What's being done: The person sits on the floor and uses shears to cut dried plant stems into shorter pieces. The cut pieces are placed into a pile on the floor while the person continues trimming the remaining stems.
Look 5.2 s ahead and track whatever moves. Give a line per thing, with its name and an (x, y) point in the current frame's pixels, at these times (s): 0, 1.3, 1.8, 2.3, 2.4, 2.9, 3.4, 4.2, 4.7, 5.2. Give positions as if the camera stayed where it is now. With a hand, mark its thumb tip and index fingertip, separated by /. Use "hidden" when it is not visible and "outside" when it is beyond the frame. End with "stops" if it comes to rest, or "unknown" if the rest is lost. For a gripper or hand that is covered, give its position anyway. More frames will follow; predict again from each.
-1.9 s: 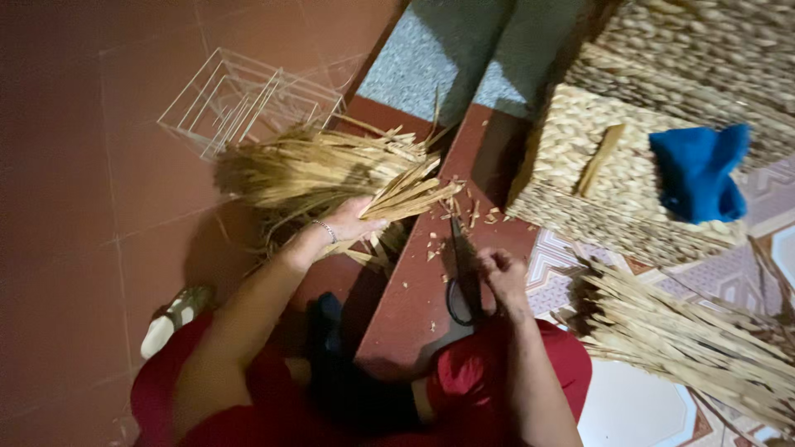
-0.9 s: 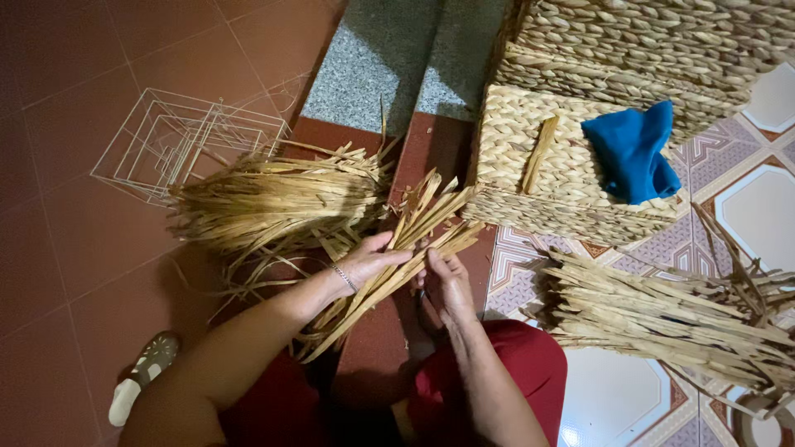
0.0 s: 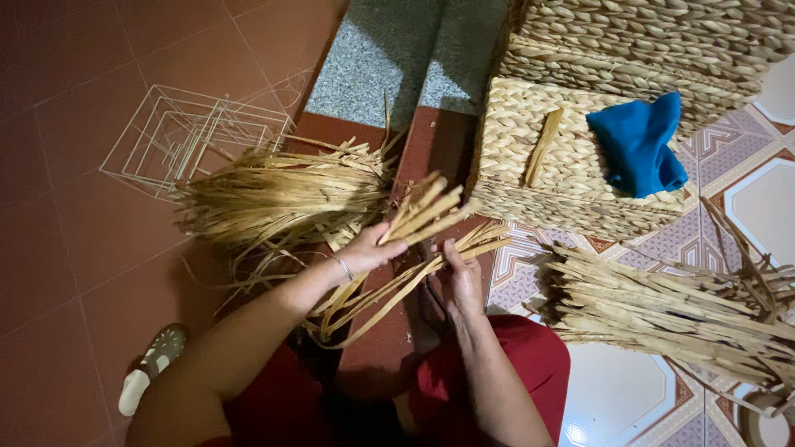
bunch of long dried plant stems: (416, 273) (439, 285) (437, 276) (416, 277) (411, 277) (398, 270) (402, 270) (401, 269) (405, 271) (392, 267)
small bunch of dried plant stems: (385, 241) (302, 188) (347, 213) (355, 220) stops
left hand: (406, 249)/(404, 239) (348, 169)/(339, 177) (366, 227)/(372, 187) (434, 274)/(432, 269) (427, 270)/(428, 268) (411, 261)/(417, 265) (421, 273)/(420, 265) (416, 271)/(416, 262) (419, 277)/(422, 267) (414, 264)/(417, 266)
right hand: (448, 240)/(444, 242) (480, 242)/(476, 243) (476, 238)/(471, 242) (449, 259)/(445, 246) (449, 262)/(443, 254) (441, 260)/(448, 241) (439, 259)/(442, 246) (450, 251)/(447, 247) (461, 249)/(455, 251) (453, 252)/(445, 241)

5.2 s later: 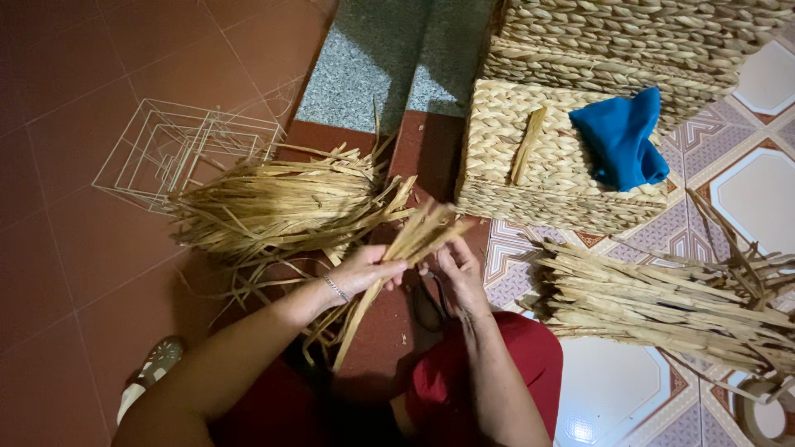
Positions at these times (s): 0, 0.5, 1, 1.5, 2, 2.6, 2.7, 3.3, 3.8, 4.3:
black-handled metal shears: (429, 284) (427, 274) (425, 270) (438, 259) (435, 261) (445, 258) (447, 258) (439, 258) (444, 260) (430, 265)
bunch of long dried plant stems: (383, 268) (359, 256) (351, 256) (356, 252) (360, 251) stops
left hand: (404, 265)/(407, 267) (389, 254)/(385, 241) (379, 246)/(376, 240) (380, 242)/(376, 232) (385, 247)/(380, 231) (388, 251)/(383, 245) (387, 248)/(383, 245) (387, 247)/(383, 241) (393, 251)/(388, 248) (387, 238)/(366, 220)
right hand: (442, 251)/(433, 241) (426, 288)/(444, 268) (423, 287)/(445, 267) (447, 273)/(427, 268) (441, 267)/(422, 259) (455, 268)/(428, 273) (459, 267)/(431, 261) (447, 269)/(424, 263) (452, 270)/(432, 276) (440, 284)/(416, 267)

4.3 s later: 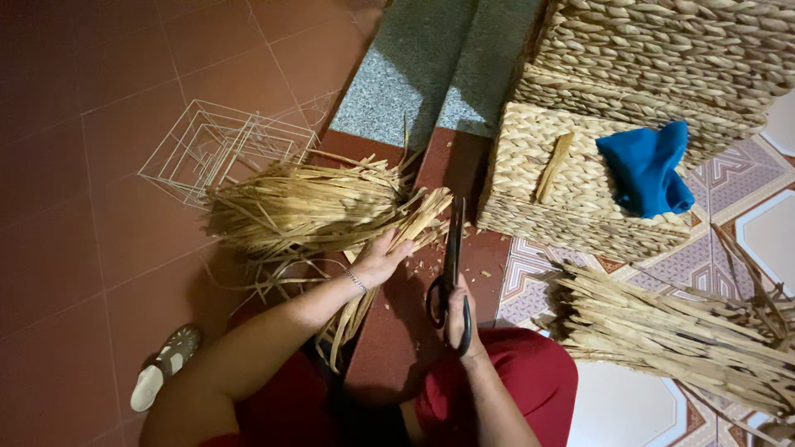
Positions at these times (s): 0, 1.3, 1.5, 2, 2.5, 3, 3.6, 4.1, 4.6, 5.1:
black-handled metal shears: (452, 271) (451, 271) (452, 272) (453, 274) (455, 270) (456, 275) (458, 270) (484, 267) (495, 273) (514, 268)
bunch of long dried plant stems: (385, 257) (388, 260) (386, 260) (383, 260) (384, 263) (388, 265) (381, 267) (379, 266) (395, 285) (397, 283)
left hand: (412, 243)/(392, 225) (414, 244)/(403, 272) (414, 246)/(413, 255) (410, 246)/(414, 241) (415, 250)/(421, 245) (419, 253)/(424, 251) (417, 258)/(409, 268) (412, 258)/(413, 249) (427, 289)/(421, 260) (426, 282)/(423, 275)
right hand: (462, 288)/(438, 272) (461, 280)/(435, 274) (461, 284)/(436, 279) (464, 292)/(439, 268) (455, 289)/(445, 270) (465, 286)/(444, 288) (464, 287)/(444, 272) (485, 275)/(467, 267) (451, 281)/(478, 261) (476, 272)/(501, 256)

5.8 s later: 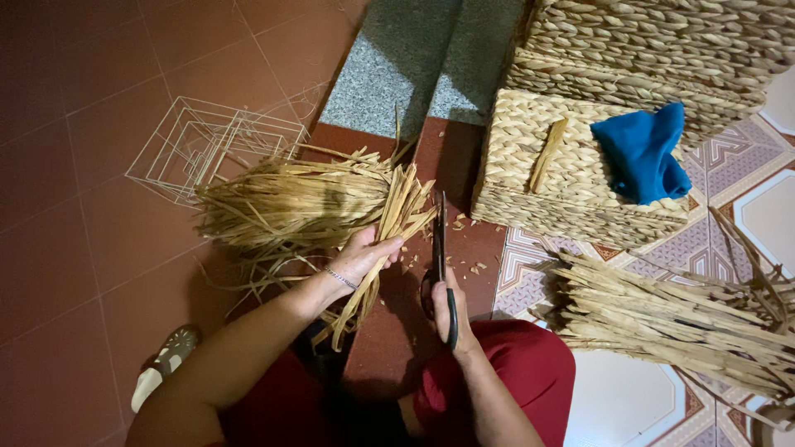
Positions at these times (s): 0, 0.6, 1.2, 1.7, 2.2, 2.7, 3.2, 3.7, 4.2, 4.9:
black-handled metal shears: (440, 266) (453, 267) (432, 276) (427, 284) (424, 297) (424, 297) (424, 297) (424, 297) (430, 283) (426, 301)
bunch of long dried plant stems: (378, 253) (384, 257) (364, 243) (340, 219) (319, 218) (351, 227) (361, 263) (393, 231) (341, 226) (321, 216)
left hand: (401, 241)/(398, 242) (406, 249)/(406, 250) (390, 225)/(380, 215) (354, 200)/(363, 195) (296, 174)/(314, 174) (304, 196)/(304, 201) (390, 281)/(410, 243) (355, 239)/(355, 220) (335, 224)/(333, 228) (315, 210)/(317, 220)
right hand: (438, 280)/(430, 270) (460, 275)/(437, 277) (430, 301)/(448, 271) (412, 303)/(430, 279) (378, 302)/(374, 290) (417, 269)/(418, 267) (386, 282)/(384, 270) (500, 267)/(517, 230) (431, 317)/(437, 292) (415, 315)/(446, 289)

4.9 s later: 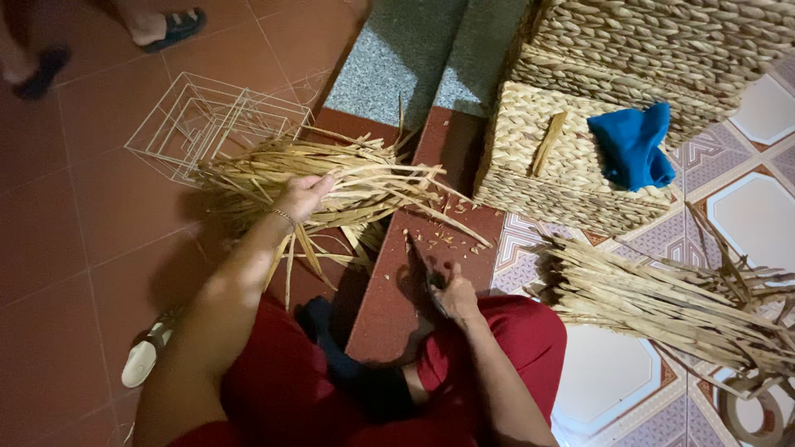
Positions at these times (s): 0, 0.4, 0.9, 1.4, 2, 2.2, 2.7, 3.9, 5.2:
black-handled metal shears: (431, 273) (446, 268) (463, 248) (460, 256) (466, 256) (475, 257) (446, 283) (458, 268) (426, 269)
bunch of long dried plant stems: (338, 186) (339, 185) (342, 187) (337, 186) (341, 193) (337, 187) (326, 186) (300, 185) (306, 186)
left hand: (333, 179)/(332, 191) (333, 175)/(330, 184) (337, 179)/(333, 193) (329, 177)/(327, 186) (335, 186)/(333, 200) (331, 181)/(331, 195) (319, 173)/(320, 189) (292, 169)/(303, 183) (305, 171)/(310, 182)
right hand: (420, 287)/(449, 264) (447, 283)/(439, 273) (469, 254)/(455, 243) (464, 261)/(447, 255) (473, 259)/(450, 258) (491, 253)/(463, 265) (465, 275)/(432, 291) (459, 269)/(445, 265) (415, 269)/(423, 264)

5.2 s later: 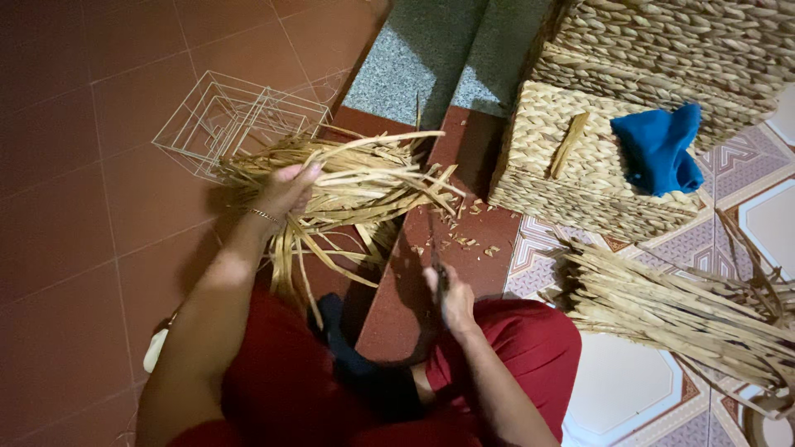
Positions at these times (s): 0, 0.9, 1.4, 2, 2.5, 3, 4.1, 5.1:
black-handled metal shears: (439, 269) (427, 282) stops
bunch of long dried plant stems: (320, 184) (395, 202) (589, 269) outside outside hidden hidden hidden
small bunch of dried plant stems: hidden hidden hidden hidden hidden (362, 208) (384, 202) (368, 200)
left hand: (320, 168)/(325, 180) (386, 214)/(396, 203) (427, 275)/(442, 230) (428, 276)/(440, 248) (432, 272)/(441, 247) (363, 213)/(362, 199) (416, 212)/(396, 178) (386, 207)/(381, 209)
right hand: (427, 269)/(435, 265) (412, 272)/(409, 251) (551, 261)/(538, 254) outside outside (541, 242)/(536, 238) (458, 237)/(458, 238) (432, 262)/(428, 261)

